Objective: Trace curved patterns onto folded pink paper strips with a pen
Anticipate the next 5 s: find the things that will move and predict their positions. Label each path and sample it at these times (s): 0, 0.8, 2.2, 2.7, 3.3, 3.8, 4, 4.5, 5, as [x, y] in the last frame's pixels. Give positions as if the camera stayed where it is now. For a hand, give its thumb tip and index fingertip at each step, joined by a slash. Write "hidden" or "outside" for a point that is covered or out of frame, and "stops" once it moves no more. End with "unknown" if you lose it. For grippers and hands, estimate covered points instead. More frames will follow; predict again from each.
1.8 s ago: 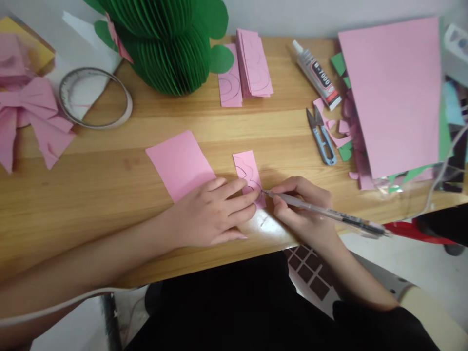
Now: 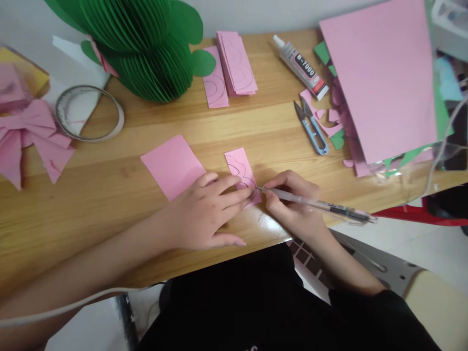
clear gel pen: [316, 204] [316, 206] [318, 211] [318, 215] [319, 217] [320, 217] [320, 217] [318, 219] [320, 214]
left hand: [249, 243]/[253, 199] [246, 251]/[252, 202] [247, 241]/[252, 199] [249, 239]/[255, 198] [249, 233]/[256, 199] stops
right hand: [264, 191]/[268, 195] [267, 189]/[270, 195] [269, 195]/[264, 198] [267, 196]/[263, 197] [268, 197]/[264, 198] [268, 198]/[264, 198] [267, 200]/[263, 201] [265, 203]/[260, 204] [267, 198]/[263, 200]

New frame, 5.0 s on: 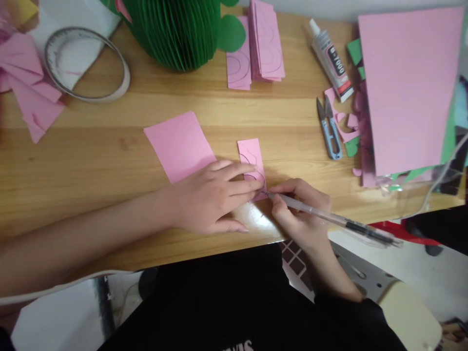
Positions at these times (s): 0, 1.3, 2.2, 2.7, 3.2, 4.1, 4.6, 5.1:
clear gel pen: [331, 218] [320, 223] [317, 222] [330, 216] [328, 213] [335, 205] [282, 206] [275, 208]
pink 3-shaped paper template: [251, 172] [251, 172] [251, 172] [251, 172] [251, 172] [251, 172] [251, 172] [232, 182]
left hand: [250, 226]/[258, 198] [249, 224]/[256, 199] [249, 222]/[256, 197] [249, 224]/[259, 197] [249, 225]/[258, 196] [245, 221]/[259, 193] [236, 230]/[240, 196] [231, 242]/[234, 212]
right hand: [275, 195]/[271, 196] [259, 204]/[259, 202] [259, 203]/[258, 203] [268, 197]/[269, 200] [274, 193]/[275, 195] [293, 178]/[289, 170] [260, 190]/[249, 172] [250, 190]/[239, 174]

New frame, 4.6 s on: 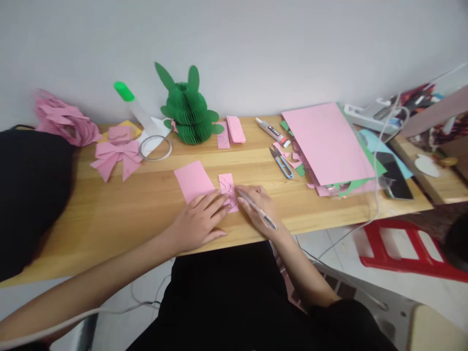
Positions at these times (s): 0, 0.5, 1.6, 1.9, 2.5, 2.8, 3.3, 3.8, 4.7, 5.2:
clear gel pen: [257, 209] [254, 214] [282, 191] [282, 185] [240, 194] [239, 194] [262, 117] [264, 116] [239, 227] [233, 226]
folded pink strip with traced curves: [228, 192] [228, 192] [228, 192] [228, 192] [228, 192] [221, 201] [248, 131] [236, 130] stops
pink 3-shaped paper template: [227, 193] [224, 198] [254, 181] [262, 179] stops
thin stack of small pink sheets: [195, 182] [195, 182] [195, 182] [195, 182] [195, 182] [195, 182] [199, 194] [202, 220] [197, 226] [195, 230]
left hand: [227, 232]/[229, 207] [224, 243]/[225, 218] [212, 204]/[212, 198] [210, 206]/[209, 192] [216, 213]/[216, 192] [211, 207]/[208, 189] [211, 224]/[208, 205] [204, 248]/[206, 239] [196, 250]/[198, 249] [191, 248]/[193, 246]
right hand: [239, 197]/[233, 189] [234, 200]/[228, 192] [253, 183]/[262, 177] [266, 173]/[273, 169] [229, 189]/[233, 180] [223, 191]/[229, 183] [246, 115]/[250, 114] [249, 110]/[251, 111] [214, 221]/[223, 213] [210, 222]/[221, 220]

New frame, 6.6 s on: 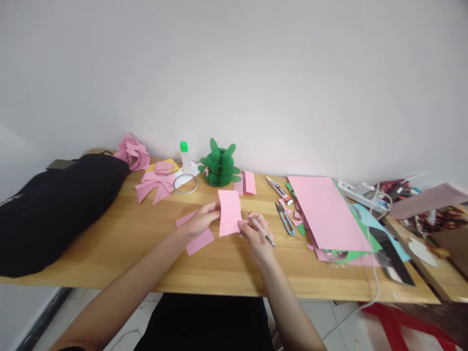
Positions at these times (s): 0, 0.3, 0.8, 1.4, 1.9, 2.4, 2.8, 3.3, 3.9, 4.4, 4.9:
clear gel pen: [262, 230] [254, 228] [247, 231] [258, 222] [244, 236] [253, 227] [258, 230] [257, 232] stops
small plain pink paper sheet: [230, 213] [224, 214] [218, 208] [227, 220] [229, 222] [227, 233] [233, 232] [230, 237] stops
right hand: [239, 221]/[249, 219] [232, 214]/[242, 215] [230, 214]/[240, 215] [235, 207]/[240, 213] [225, 220]/[229, 216] [226, 217]/[229, 220] [232, 215]/[233, 222] stops

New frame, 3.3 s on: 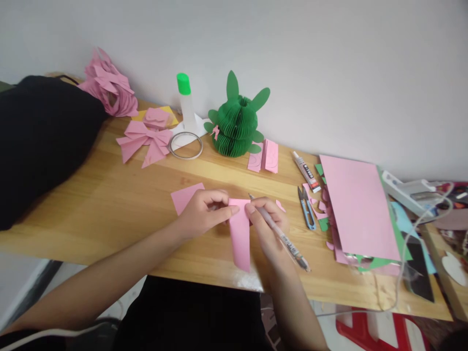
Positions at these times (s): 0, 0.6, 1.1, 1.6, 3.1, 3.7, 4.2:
clear gel pen: [280, 234] [281, 235] [279, 236] [278, 236] [297, 297] hidden hidden
small plain pink paper sheet: [240, 232] [240, 233] [241, 232] [241, 232] [260, 248] outside outside
left hand: [239, 209]/[226, 218] [240, 210]/[223, 219] [240, 205]/[229, 214] [240, 204]/[230, 213] [272, 234]/[258, 233] outside/[229, 326] [281, 346]/[251, 306]
right hand: [246, 205]/[246, 213] [247, 206]/[247, 214] [248, 205]/[247, 215] [247, 206]/[245, 214] [275, 228]/[265, 225] [292, 350]/outside unknown

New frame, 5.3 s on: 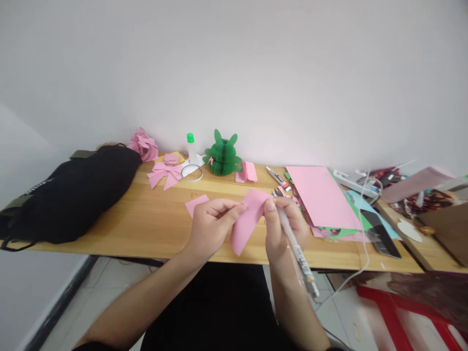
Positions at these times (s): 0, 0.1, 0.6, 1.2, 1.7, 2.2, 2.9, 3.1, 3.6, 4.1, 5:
clear gel pen: [297, 249] [304, 243] [312, 236] [324, 221] [313, 254] [350, 251] [340, 249] [348, 239] [330, 239] [324, 221] [269, 220]
small plain pink paper sheet: [248, 221] [245, 222] [243, 242] [243, 246] [242, 252] [257, 245] [253, 248] [263, 241] [255, 247] [265, 240] [242, 216]
left hand: [251, 206]/[247, 212] [248, 206]/[245, 212] [253, 222]/[250, 234] [249, 230]/[248, 238] [254, 226]/[259, 235] [237, 240]/[240, 244] [253, 237]/[237, 255] [236, 244]/[237, 257] [256, 233]/[250, 251] [228, 237]/[230, 249] [240, 225]/[236, 209]
right hand: [269, 201]/[264, 210] [267, 199]/[266, 207] [257, 219]/[262, 230] [268, 216]/[269, 218] [263, 221]/[269, 232] [279, 218]/[289, 230] [275, 222]/[284, 231] [282, 220]/[292, 228] [274, 221]/[282, 229] [280, 220]/[288, 225] [265, 217]/[269, 209]

